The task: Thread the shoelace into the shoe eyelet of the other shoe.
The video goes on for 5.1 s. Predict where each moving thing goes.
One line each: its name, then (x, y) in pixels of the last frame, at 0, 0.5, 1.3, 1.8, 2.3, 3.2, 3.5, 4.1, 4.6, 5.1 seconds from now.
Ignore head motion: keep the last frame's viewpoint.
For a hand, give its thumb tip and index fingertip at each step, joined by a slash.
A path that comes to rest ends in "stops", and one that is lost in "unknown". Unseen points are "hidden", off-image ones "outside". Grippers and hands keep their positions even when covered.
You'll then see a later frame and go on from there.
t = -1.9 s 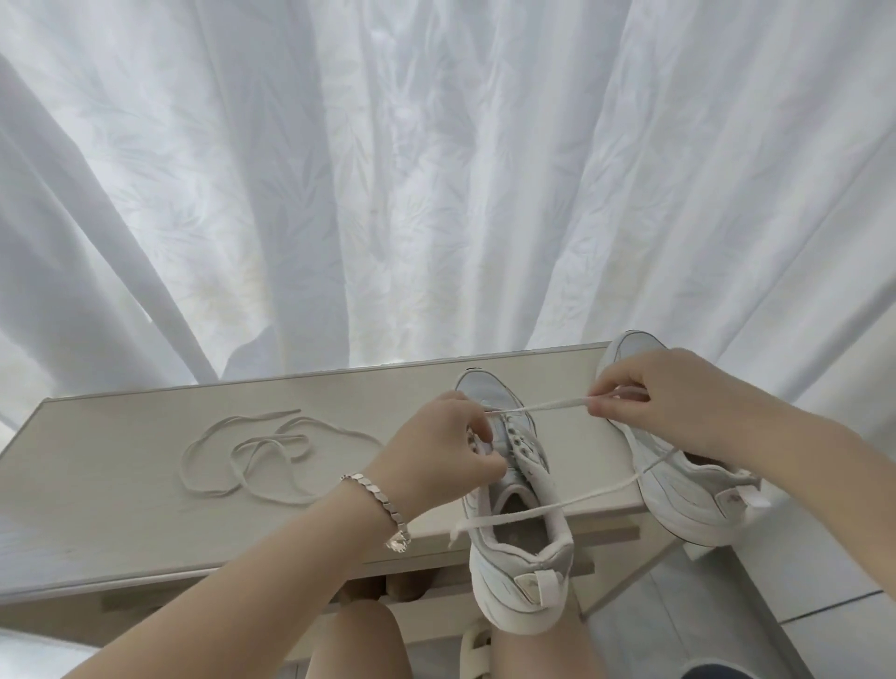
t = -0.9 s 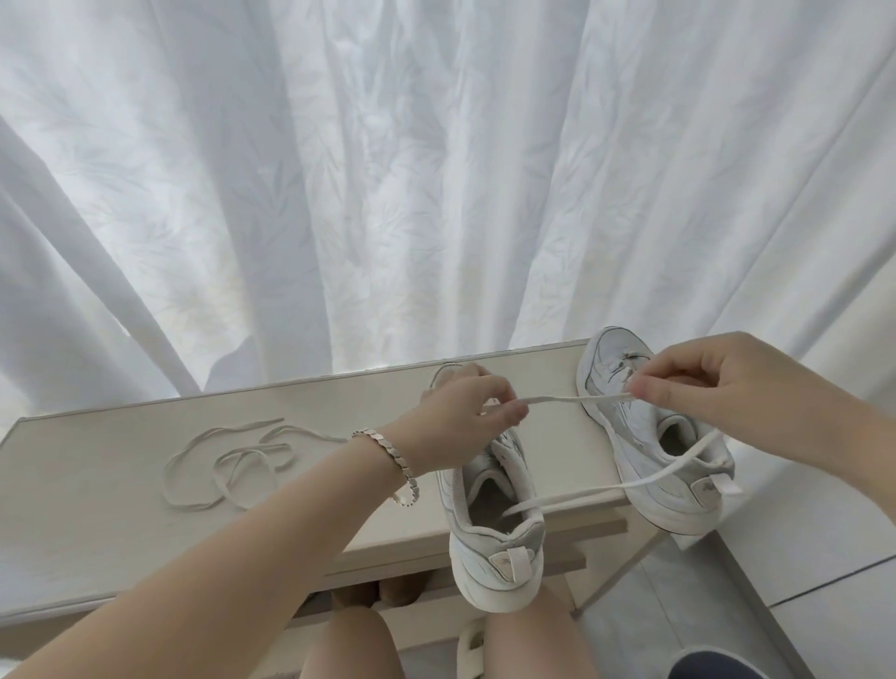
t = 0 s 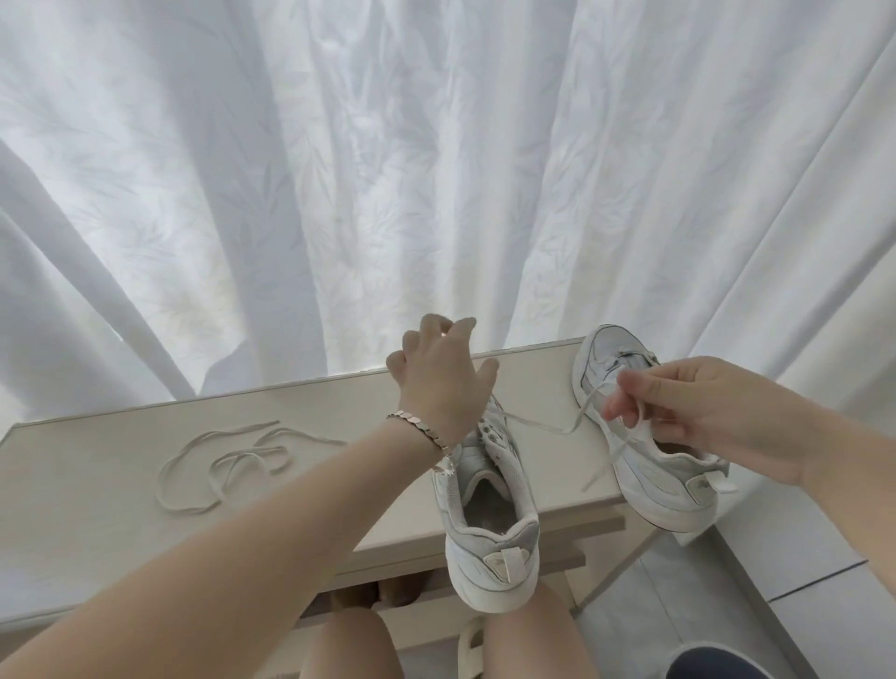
white and gray sneaker: (484, 486) (484, 486) (488, 514) (480, 484) (488, 484) stops
white shoelace: (580, 416) (580, 378) (541, 394) (517, 419) (515, 423) (510, 422) (509, 423) (509, 422) (510, 425) (517, 422)
left hand: (492, 351)/(479, 321) (606, 396)/(617, 408) (520, 457)/(482, 442) (509, 508)/(483, 469) (493, 523)/(494, 492) stops
right hand: (598, 366)/(602, 424) (570, 336)/(545, 370) (610, 329)/(598, 328) (510, 448)/(507, 438) (496, 442)/(501, 442) (498, 452)/(504, 447) (494, 474)/(500, 470) (496, 451)/(506, 451) (495, 470)/(501, 466) (503, 473)/(494, 472)

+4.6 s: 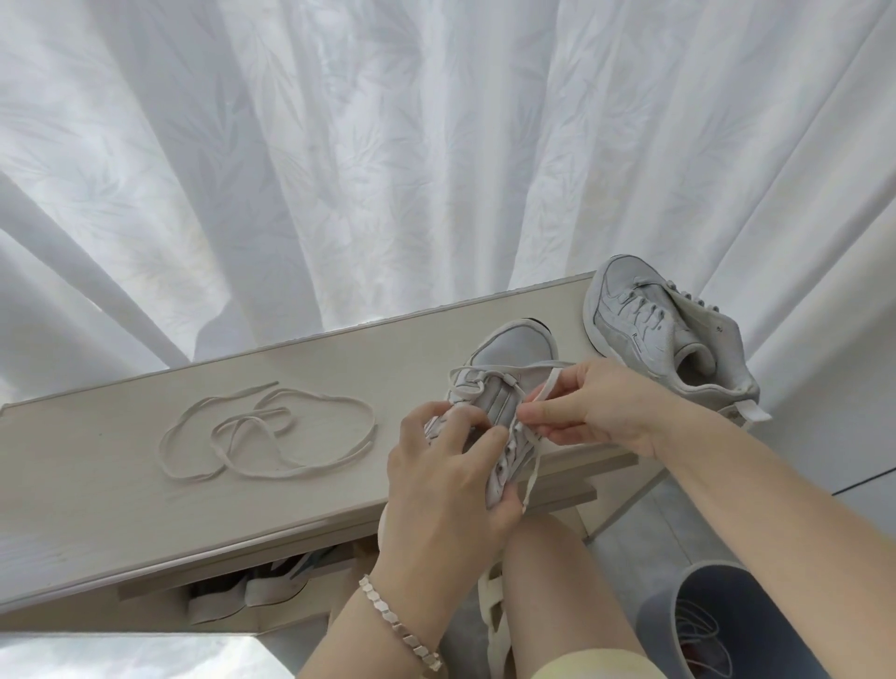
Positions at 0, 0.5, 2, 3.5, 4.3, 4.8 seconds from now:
white and gray sneaker: (507, 434) (503, 434) (472, 414) (468, 421) (498, 417) (480, 441)
white shoelace: (522, 368) (530, 365) (493, 351) (516, 378) (512, 339) (502, 345)
left hand: (509, 477)/(506, 445) (509, 471)/(506, 439) (500, 396)/(484, 381) (504, 409)/(492, 353) (533, 397)/(507, 357) (480, 363)/(506, 381)
right hand: (509, 417)/(515, 412) (517, 419)/(509, 419) (487, 367)/(485, 354) (556, 318)/(550, 372) (535, 270)/(532, 328) (513, 284)/(489, 315)

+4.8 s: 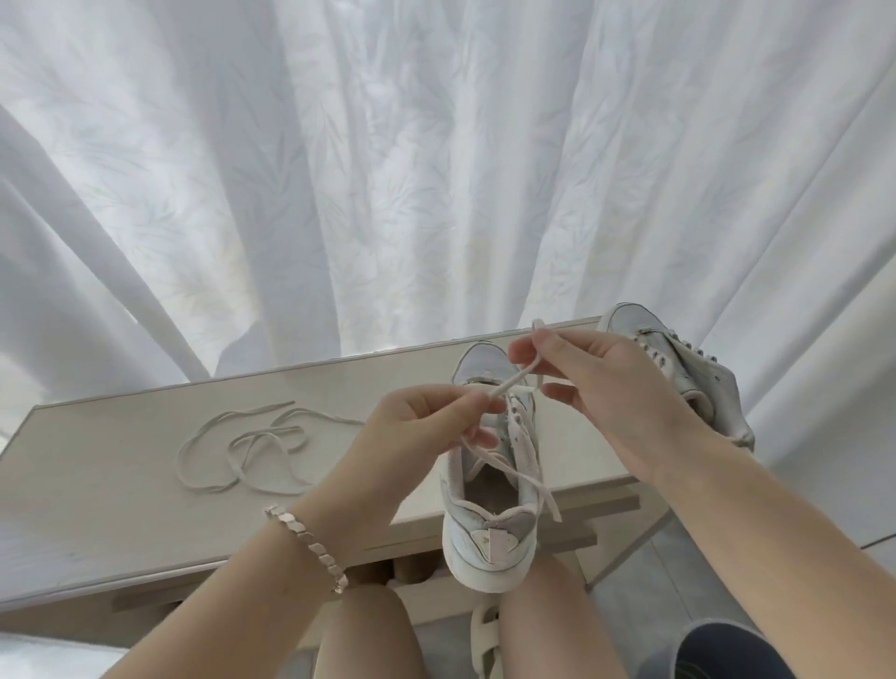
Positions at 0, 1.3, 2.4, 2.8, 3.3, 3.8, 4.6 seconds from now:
white and gray sneaker: (491, 466) (491, 466) (501, 458) (516, 472) stops
white shoelace: (515, 379) (401, 395) (454, 400) (468, 418) stops
left hand: (495, 394)/(517, 413) (388, 351)/(406, 352) (422, 403)/(416, 398) (460, 436)/(452, 432) (484, 435)/(474, 433) (485, 438)/(478, 429) (480, 452)/(477, 442)
right hand: (527, 324)/(504, 351) (413, 376)/(420, 402) (477, 450)/(460, 384) (506, 480)/(475, 422) (512, 484)/(482, 435) (515, 483)/(485, 434) (513, 488)/(479, 442)

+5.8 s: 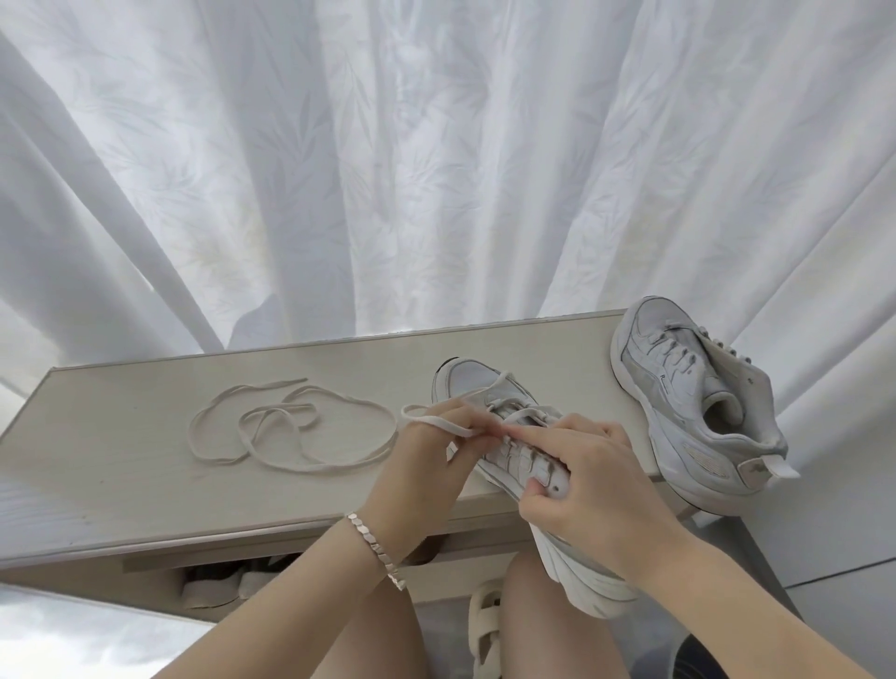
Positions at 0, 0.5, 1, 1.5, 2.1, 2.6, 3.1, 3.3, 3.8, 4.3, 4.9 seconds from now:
white and gray sneaker: (536, 469) (547, 488) (535, 476) (538, 474) (536, 468) (526, 467) (525, 465) (528, 464) (529, 464) (530, 462) (550, 455)
white shoelace: (462, 424) (481, 418) (480, 390) (478, 381) (476, 386) (573, 407) (507, 379) (550, 361) (513, 378) (512, 383) (564, 371)
left hand: (493, 435)/(512, 431) (506, 427)/(519, 415) (563, 486)/(520, 396) (538, 458)/(511, 397) (550, 464)/(506, 397) (502, 429)/(495, 405) (503, 431)/(506, 391) (504, 427)/(511, 391) (508, 428)/(511, 391) (507, 429)/(513, 391) (539, 411)/(520, 337)
right hand: (522, 483)/(486, 426) (506, 424)/(514, 440) (506, 410)/(530, 432) (489, 380)/(524, 407) (495, 395)/(521, 412) (591, 334)/(615, 359) (510, 343)/(513, 386) (594, 253)/(630, 318) (524, 354)/(530, 388) (512, 368)/(525, 407) (577, 356)/(577, 401)

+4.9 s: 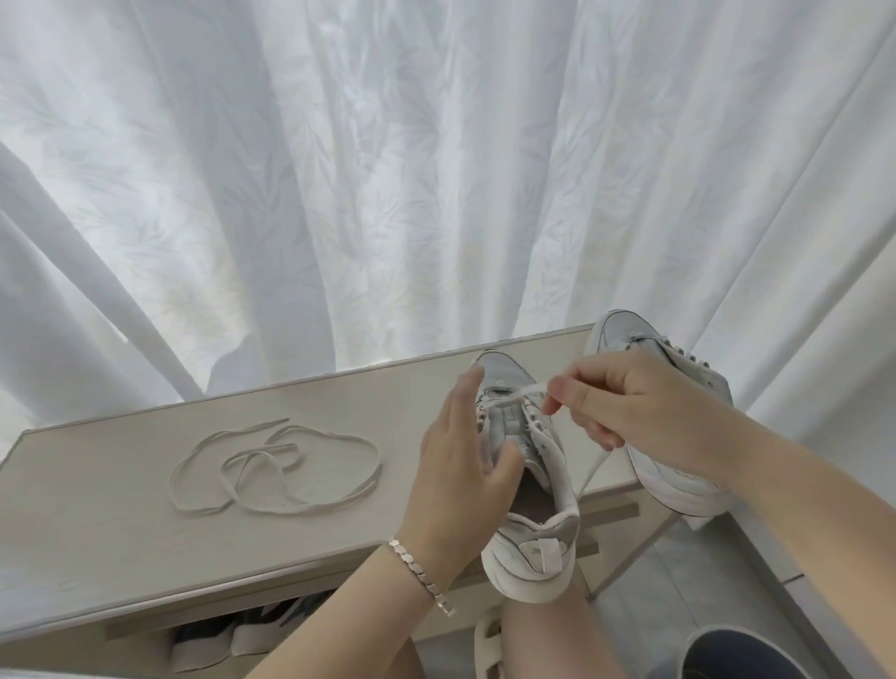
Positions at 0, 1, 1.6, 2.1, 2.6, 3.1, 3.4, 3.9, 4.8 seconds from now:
white and gray sneaker: (526, 473) (520, 480) (516, 473) (526, 481) (533, 487) (525, 492) (524, 493) (526, 492) (502, 504)
white shoelace: (529, 392) (529, 396) (481, 396) (493, 412) (512, 418) (515, 423) (514, 424) (500, 426) (499, 425)
left hand: (513, 431)/(489, 362) (533, 386)/(540, 409) (463, 378)/(478, 394) (481, 414)/(492, 417) (501, 418)/(506, 428) (510, 420)/(514, 421) (511, 432)/(515, 427) (503, 429)/(493, 424) (530, 458)/(504, 406)
right hand: (540, 377)/(543, 419) (512, 402)/(503, 407) (536, 466)/(530, 441) (536, 441)/(543, 427) (556, 465)/(548, 451) (543, 462)/(532, 450) (540, 462)/(529, 450) (543, 464)/(533, 452) (510, 438)/(500, 428)

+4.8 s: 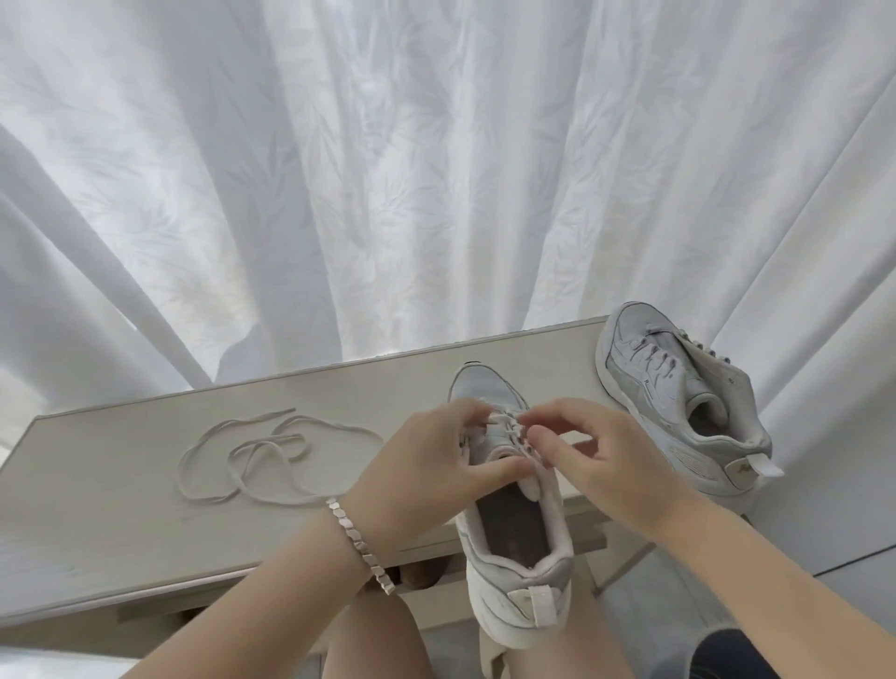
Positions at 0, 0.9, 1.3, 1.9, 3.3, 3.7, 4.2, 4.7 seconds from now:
white and gray sneaker: (511, 501) (508, 499) (509, 500) (509, 503) (515, 497) (525, 502) (515, 551) (515, 551)
white shoelace: (508, 420) (501, 413) (571, 442) (503, 427) (552, 429) (576, 403) (602, 386) (525, 439)
left hand: (541, 455)/(514, 400) (518, 450)/(504, 444) (517, 452)/(500, 448) (515, 460)/(505, 460) (518, 441)/(535, 431) (520, 440)/(553, 425) (596, 455)/(619, 469) (501, 337)/(529, 352)
right hand: (520, 434)/(509, 423) (513, 396)/(516, 417) (613, 373)/(633, 385) (504, 423)/(537, 444) (551, 409)/(551, 440) (605, 390)/(592, 441) (604, 309)/(566, 303) (515, 481)/(506, 499)

